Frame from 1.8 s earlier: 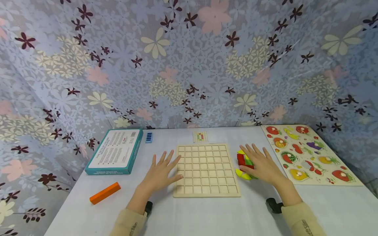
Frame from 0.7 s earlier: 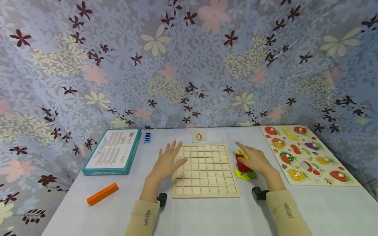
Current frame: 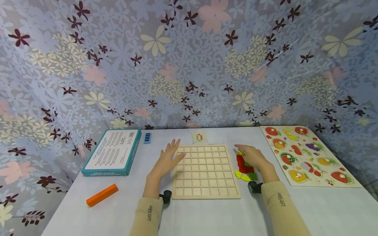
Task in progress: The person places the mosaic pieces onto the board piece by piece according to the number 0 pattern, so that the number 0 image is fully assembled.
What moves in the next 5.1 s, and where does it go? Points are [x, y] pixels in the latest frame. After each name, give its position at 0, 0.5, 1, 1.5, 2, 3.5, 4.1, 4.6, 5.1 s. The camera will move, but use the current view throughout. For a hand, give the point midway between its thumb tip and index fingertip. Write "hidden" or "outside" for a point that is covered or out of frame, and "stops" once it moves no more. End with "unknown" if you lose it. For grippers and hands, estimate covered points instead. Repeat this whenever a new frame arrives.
yellow quarter-circle mosaic piece: [240, 153] [240, 153] [240, 153] [241, 152] [240, 154] [227, 148] [222, 150] [219, 150] [212, 150]
left hand: [187, 145] [185, 158] [183, 167] [183, 167] [182, 167] [180, 164] stops
right hand: [242, 149] [242, 152] [242, 153] [242, 152] [243, 155] [231, 146] [226, 146] [223, 148] [216, 148]

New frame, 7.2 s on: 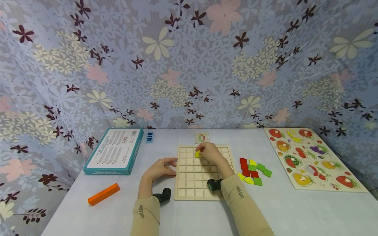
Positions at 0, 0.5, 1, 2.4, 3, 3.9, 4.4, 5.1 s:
right hand: [202, 153] [202, 153] [202, 154] [204, 154] [210, 154] [224, 153] [232, 153] [238, 154]

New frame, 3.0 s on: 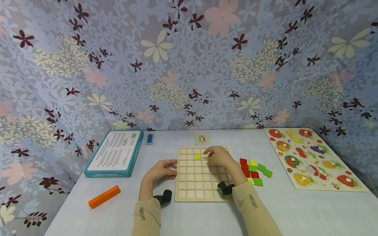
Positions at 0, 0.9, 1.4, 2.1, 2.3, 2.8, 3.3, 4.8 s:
right hand: [210, 156] [224, 154] [232, 154] [238, 155] [240, 155] [245, 155] [253, 158] [251, 157]

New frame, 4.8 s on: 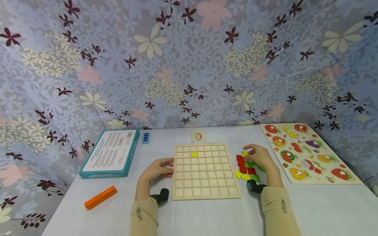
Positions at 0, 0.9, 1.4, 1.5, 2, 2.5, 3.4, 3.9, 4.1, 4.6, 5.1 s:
yellow quarter-circle mosaic piece: [245, 154] [234, 150] [229, 150] [229, 149] [221, 148] [212, 151] [209, 154] stops
right hand: [247, 153] [239, 146] [234, 146] [233, 146] [226, 146] [217, 148] [214, 151] [214, 152] [214, 152] [218, 150] [225, 150]

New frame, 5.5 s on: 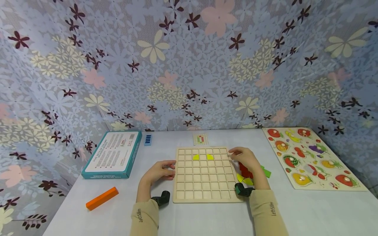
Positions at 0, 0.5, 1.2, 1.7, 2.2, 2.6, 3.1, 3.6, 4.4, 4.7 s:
red square mosaic piece: [242, 161] [242, 161] [242, 161] [242, 161] [240, 157] [237, 154] [231, 154] [227, 154] [213, 154] [209, 155]
right hand: [234, 153] [240, 155] [245, 159] [244, 158] [243, 154] [242, 152] [236, 152] [231, 152] [218, 152] [214, 152]

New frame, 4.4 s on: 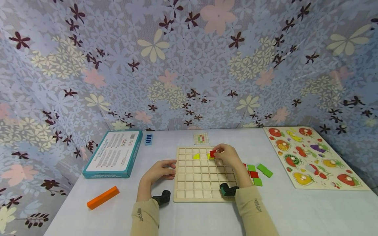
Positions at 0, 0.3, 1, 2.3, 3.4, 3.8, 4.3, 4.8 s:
red square mosaic piece: [213, 153] [209, 154] [204, 156] stops
right hand: [218, 151] [214, 152] [210, 152] [210, 153] [214, 151] [221, 152] [231, 155] [240, 158]

